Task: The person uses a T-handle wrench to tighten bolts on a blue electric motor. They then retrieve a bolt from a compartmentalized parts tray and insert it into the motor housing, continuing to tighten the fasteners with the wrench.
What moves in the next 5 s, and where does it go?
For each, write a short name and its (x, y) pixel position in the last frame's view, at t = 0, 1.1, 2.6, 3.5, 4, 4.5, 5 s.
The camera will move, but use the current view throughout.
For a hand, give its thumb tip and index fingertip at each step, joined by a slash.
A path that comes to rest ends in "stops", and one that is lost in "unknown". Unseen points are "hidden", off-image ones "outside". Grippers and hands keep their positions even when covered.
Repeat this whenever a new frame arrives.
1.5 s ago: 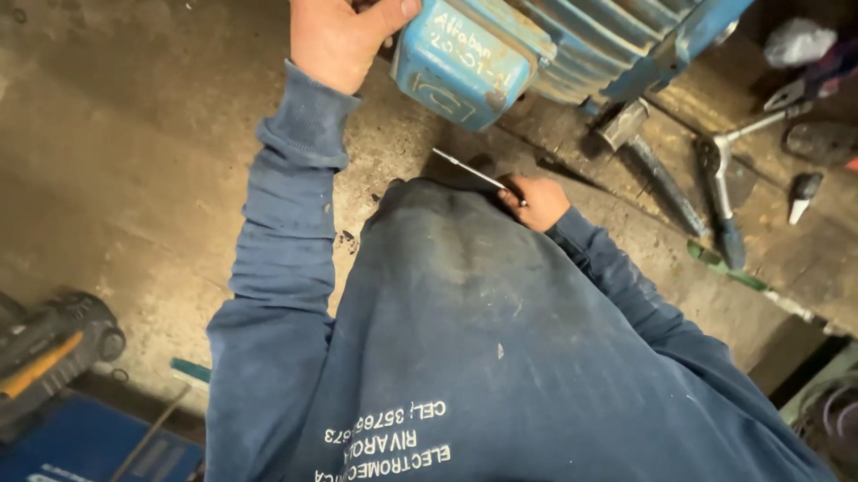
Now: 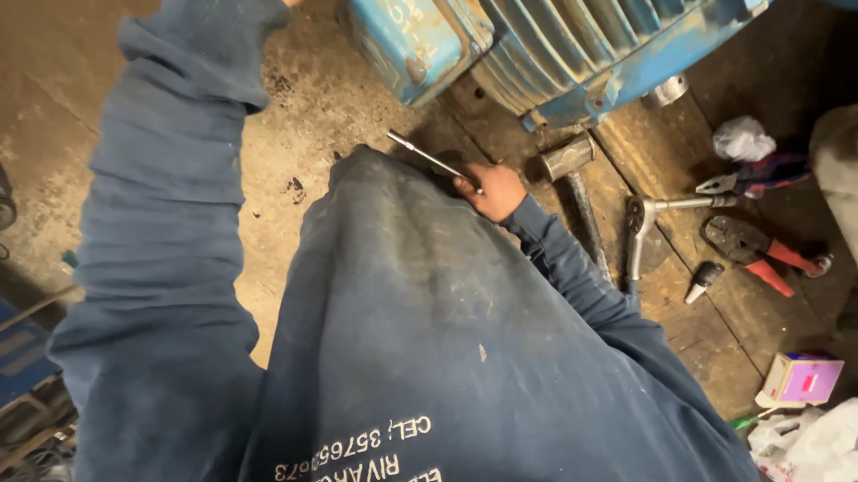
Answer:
T-handle socket wrench: (436, 161) (477, 170) (475, 166) (465, 169) (463, 169) (466, 172) (475, 168)
right hand: (457, 184)/(462, 181) (483, 197)/(482, 176) (487, 179)/(483, 165) (482, 183)/(477, 166) (476, 182)/(474, 168) (481, 187)/(483, 174) (481, 186)/(485, 172)

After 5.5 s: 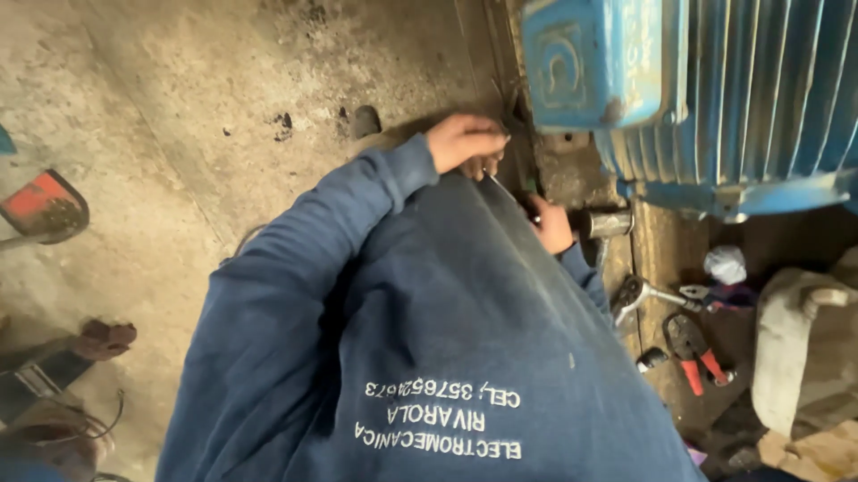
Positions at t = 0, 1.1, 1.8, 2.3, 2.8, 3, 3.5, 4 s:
T-handle socket wrench: (509, 195) hidden outside stops
small steel bolt: (505, 135) outside hidden hidden outside outside outside outside
left hand: (500, 134)/(498, 151) outside outside outside outside outside outside outside

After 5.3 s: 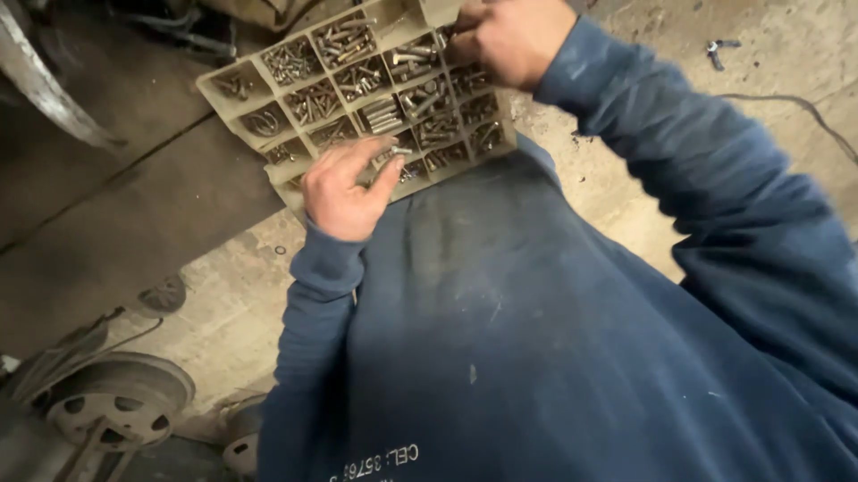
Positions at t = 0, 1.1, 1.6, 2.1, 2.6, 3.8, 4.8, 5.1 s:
small steel bolt: (399, 151) (428, 144) (505, 165) (497, 179) (509, 157) (803, 37) outside outside
small steel bolt: hidden hidden (517, 161) (513, 176) (529, 158) outside outside outside
left hand: (397, 159)/(386, 138) (425, 149)/(413, 129) (490, 170)/(494, 148) (492, 179)/(495, 163) (502, 167)/(504, 148) (802, 42)/(803, 28) outside outside
right hand: (475, 66)/(448, 51) (484, 80)/(477, 66) (524, 168)/(526, 144) (515, 177)/(527, 156) (534, 169)/(542, 148) outside outside outside

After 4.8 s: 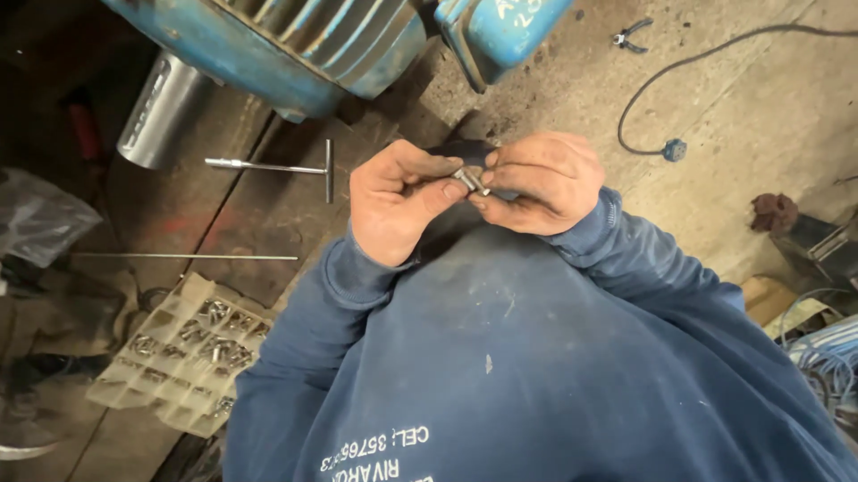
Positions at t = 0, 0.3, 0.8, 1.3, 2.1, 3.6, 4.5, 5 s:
small steel bolt: (463, 178) (474, 184) (428, 160) (435, 159) (444, 157) (433, 165) (556, 8) hidden
small steel bolt: (479, 183) (487, 192) (484, 76) (464, 30) (456, 32) (460, 32) (470, 14) (470, 14)
left hand: (451, 186)/(447, 172) (466, 192)/(458, 183) (422, 167)/(414, 154) (431, 169)/(428, 153) (438, 168)/(436, 151) (421, 157)/(439, 149) (525, 160)/(517, 118) (525, 183)/(522, 159)
right hand: (474, 186)/(495, 172) (481, 195)/(501, 181) (495, 86)/(510, 70) (473, 35)/(492, 21) (471, 43)/(484, 22) (453, 55)/(475, 22) (553, 28)/(568, 18) unknown

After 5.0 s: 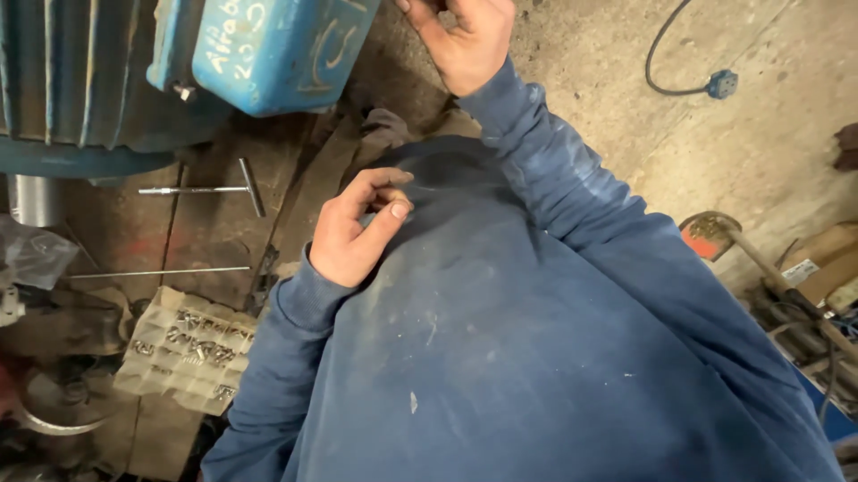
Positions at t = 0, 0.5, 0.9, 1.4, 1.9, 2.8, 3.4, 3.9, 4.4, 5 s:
T-handle socket wrench: (201, 190) (201, 190) (201, 190) (207, 186) (212, 191) (364, 184) (338, 154) (322, 168) (325, 176) (351, 159)
left hand: (402, 208)/(403, 179) (390, 204)/(392, 176) (307, 198)/(295, 171) (235, 190)/(217, 166) (231, 190)/(222, 176) (382, 212)/(395, 193) (381, 193)/(391, 173) (371, 189)/(386, 174) (360, 188)/(374, 173) (370, 202)/(390, 190)

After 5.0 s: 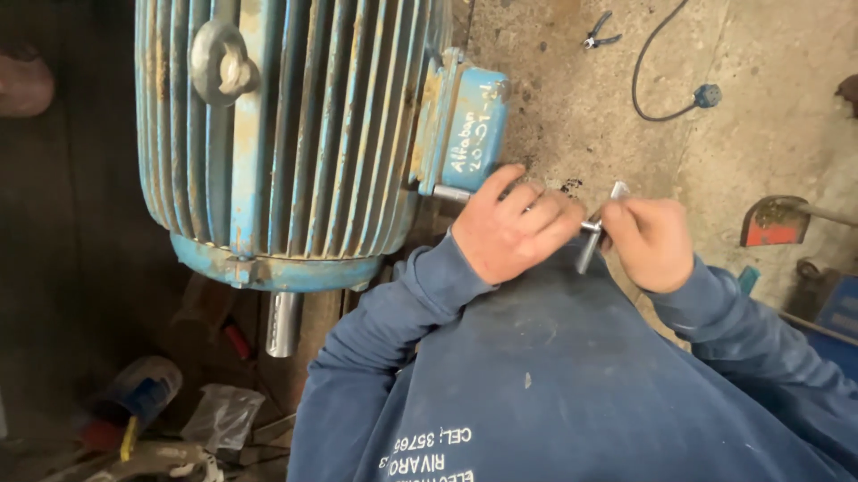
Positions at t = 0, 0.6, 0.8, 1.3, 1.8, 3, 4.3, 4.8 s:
T-handle socket wrench: (520, 210) (522, 210) (525, 212) (528, 212) (535, 206) (449, 305) (500, 284) (550, 220)
left hand: (563, 222)/(581, 203) (566, 225)/(585, 202) (566, 226)/(582, 205) (566, 224)/(587, 205) (566, 220)/(584, 200) (479, 303)/(483, 283) (523, 294)/(534, 268) (572, 240)/(570, 226)
right hand: (613, 218)/(604, 231) (626, 212)/(609, 238) (613, 229)/(632, 201) (610, 231)/(631, 202) (603, 228)/(623, 200) (458, 183)/(450, 180) (491, 216)/(513, 174) (613, 240)/(628, 236)

